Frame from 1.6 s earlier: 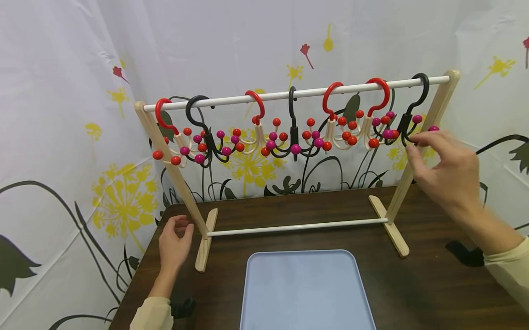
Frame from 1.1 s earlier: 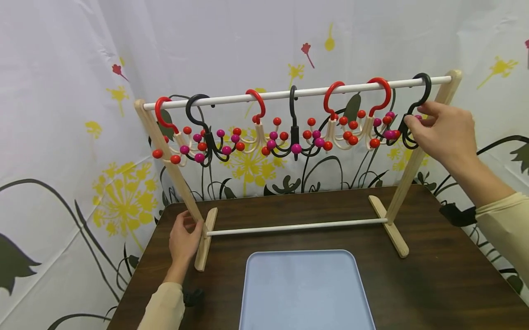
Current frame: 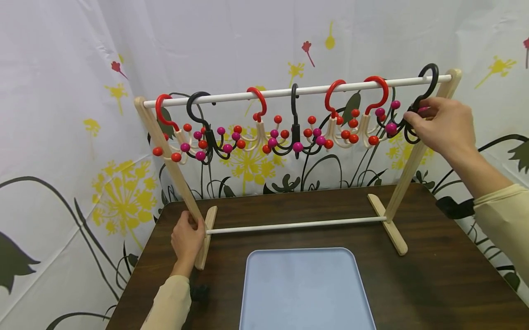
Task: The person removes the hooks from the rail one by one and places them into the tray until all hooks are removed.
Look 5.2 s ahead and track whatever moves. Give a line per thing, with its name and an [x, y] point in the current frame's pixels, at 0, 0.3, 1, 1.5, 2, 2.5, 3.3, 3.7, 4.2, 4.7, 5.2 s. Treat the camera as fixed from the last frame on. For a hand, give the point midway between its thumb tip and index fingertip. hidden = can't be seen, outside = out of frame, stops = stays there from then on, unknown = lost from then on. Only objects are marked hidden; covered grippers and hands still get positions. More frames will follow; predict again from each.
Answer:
black hook with magenta balls: [412, 111] [414, 110] [431, 127] [420, 194] [353, 258] [341, 264] stops
right hand: [399, 112] [398, 111] [411, 127] [401, 192] [342, 252] [327, 259] [333, 259] [358, 228] [376, 138] [350, 122] [349, 125]

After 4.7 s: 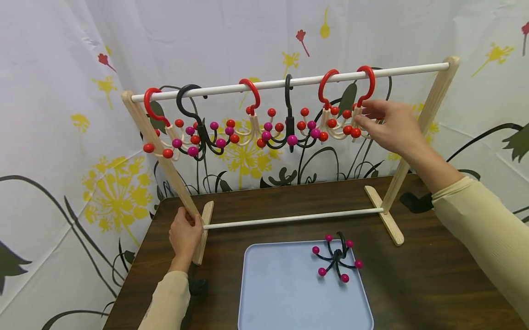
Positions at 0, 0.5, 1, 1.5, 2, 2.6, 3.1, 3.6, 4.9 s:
red and cream hook with red balls: [357, 112] [358, 111] [371, 100] [399, 113] [405, 205] [372, 289] [350, 288] [344, 283] [342, 282]
right hand: [346, 113] [344, 116] [356, 104] [382, 119] [391, 206] [359, 287] [340, 290] [333, 281] [339, 282]

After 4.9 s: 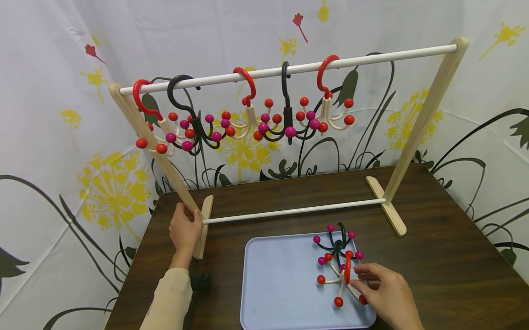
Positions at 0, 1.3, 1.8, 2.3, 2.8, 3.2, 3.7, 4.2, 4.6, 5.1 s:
red and cream hook with red balls: [326, 105] [326, 105] [326, 104] [325, 104] [327, 96] [341, 91] [370, 100] [372, 185] [352, 272] [339, 309]
right hand: [340, 274] [340, 111] [315, 104] [312, 106] [315, 94] [328, 89] [356, 100] [361, 185] [340, 273] [324, 310]

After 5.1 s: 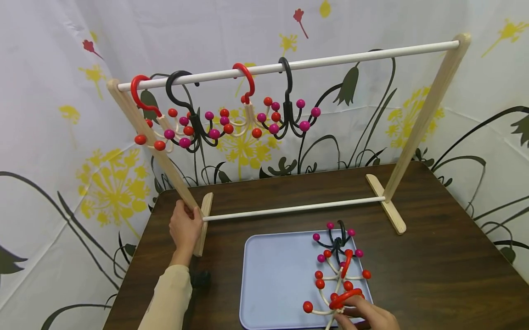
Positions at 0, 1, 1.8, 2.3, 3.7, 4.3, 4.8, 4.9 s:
black hook with magenta balls: [288, 108] [288, 108] [288, 108] [288, 108] [292, 107] [296, 102] [301, 96] [304, 98]
right hand: [323, 307] [321, 295] [350, 275] [343, 188] [280, 109] [284, 107] [287, 105] [290, 107]

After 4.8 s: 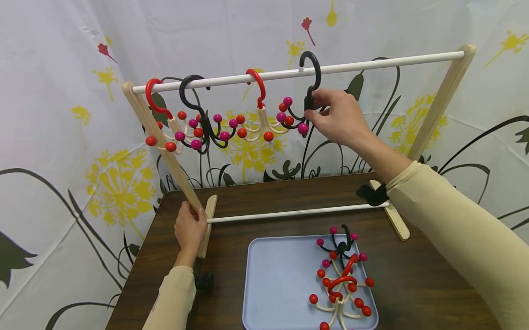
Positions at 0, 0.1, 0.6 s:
black hook with magenta balls: [309, 102] [312, 104] [321, 127]
right hand: [295, 110] [298, 112] [307, 135]

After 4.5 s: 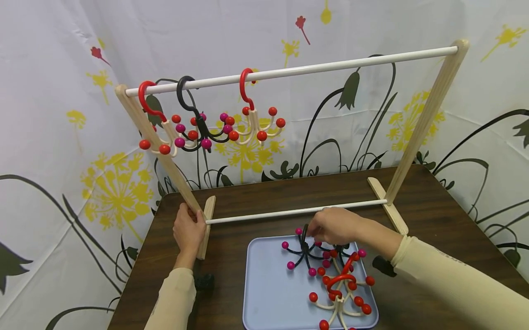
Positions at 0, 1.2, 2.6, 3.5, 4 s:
red and cream hook with red balls: [253, 115] [253, 115] [268, 109] [295, 180] [292, 269]
right hand: [301, 238] [262, 119] [256, 119] [283, 185] [278, 270]

